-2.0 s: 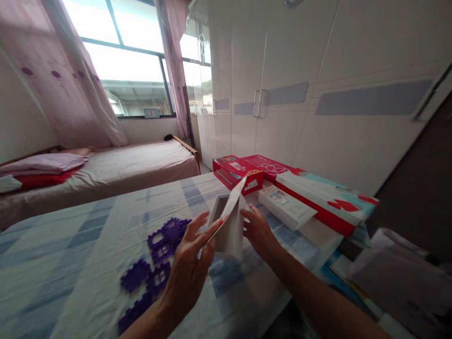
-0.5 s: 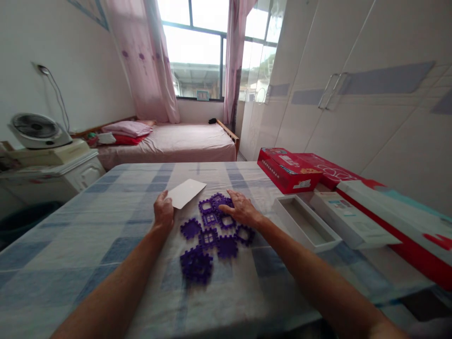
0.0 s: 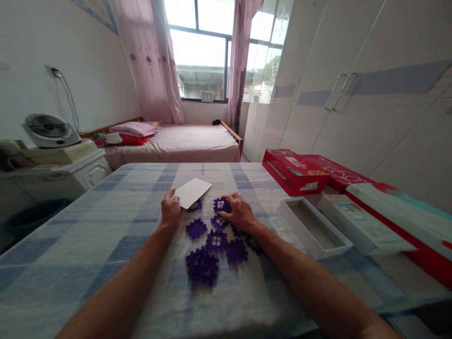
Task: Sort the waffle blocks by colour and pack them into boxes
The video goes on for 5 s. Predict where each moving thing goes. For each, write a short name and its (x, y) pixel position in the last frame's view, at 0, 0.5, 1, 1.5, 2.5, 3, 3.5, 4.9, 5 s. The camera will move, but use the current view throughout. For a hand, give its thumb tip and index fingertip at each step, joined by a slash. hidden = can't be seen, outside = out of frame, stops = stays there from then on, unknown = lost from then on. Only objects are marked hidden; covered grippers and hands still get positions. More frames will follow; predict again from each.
small bunch of purple waffle blocks: (223, 205) (273, 188) (293, 209) (313, 229) stops
bunch of purple window waffle blocks: (217, 233) (217, 233) (217, 233) (219, 221) (216, 232) (216, 240) (217, 241) (309, 194) (316, 202)
left hand: (178, 197)/(175, 188) (179, 197)/(175, 188) (180, 194)/(173, 188) (176, 192)/(170, 186) (176, 191)/(173, 185) (186, 190)/(183, 185) (183, 190)/(183, 185) stops
right hand: (221, 212)/(222, 199) (264, 191)/(267, 185) (280, 200)/(284, 191) (218, 209)/(218, 199) (216, 225)/(211, 217) (216, 246)/(212, 232) (218, 258)/(211, 233) (298, 191)/(303, 186) (309, 197)/(310, 198)

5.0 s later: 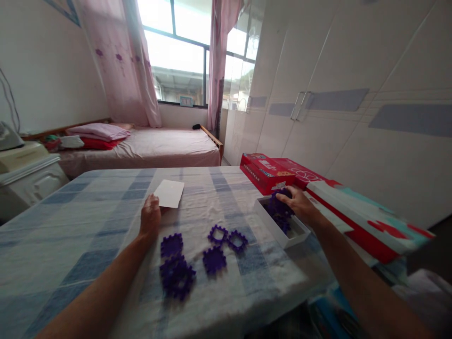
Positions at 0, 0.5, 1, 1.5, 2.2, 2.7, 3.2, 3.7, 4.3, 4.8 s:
bunch of purple window waffle blocks: (282, 199) (279, 219) (279, 219) (279, 219) (279, 219) (279, 219) (279, 219) (279, 219) hidden hidden
pair of purple frame waffle blocks: (227, 238) (227, 238) (227, 238) (225, 241) (215, 232) (216, 251) (219, 252) (286, 213) (280, 222) (280, 222)
right hand: (277, 195)/(278, 196) (281, 196)/(277, 195) (252, 226)/(248, 224) (238, 238)/(239, 234) (220, 230)/(224, 225) (218, 263)/(217, 255) (224, 256)/(218, 251) (287, 211)/(280, 207) (215, 278)/(212, 257) (180, 283)/(180, 278)

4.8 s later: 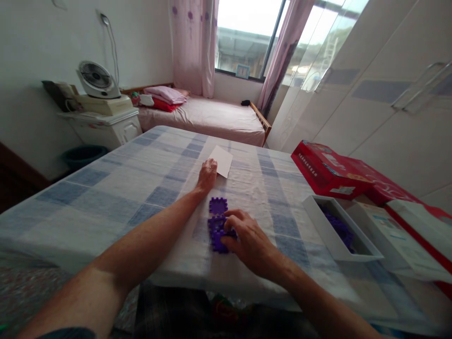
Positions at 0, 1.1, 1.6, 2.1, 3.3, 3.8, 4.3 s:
flat white box lid: (220, 161) (221, 161) (221, 162) (222, 161) (223, 160) (225, 160) (242, 159)
stack of purple waffle blocks: (222, 234) (223, 228) (225, 222) (246, 215) (345, 231) (347, 235) (347, 235)
left hand: (216, 161)/(216, 159) (216, 161)/(219, 162) (215, 162)/(219, 162) (217, 162)/(219, 162) (217, 163)/(217, 162) (218, 162)/(219, 160) (227, 159)/(230, 159)
right hand: (225, 239)/(226, 235) (223, 241)/(225, 226) (226, 232)/(225, 217) (249, 221)/(252, 207) (349, 227)/(341, 224) (369, 241)/(347, 226) (371, 244)/(350, 231)

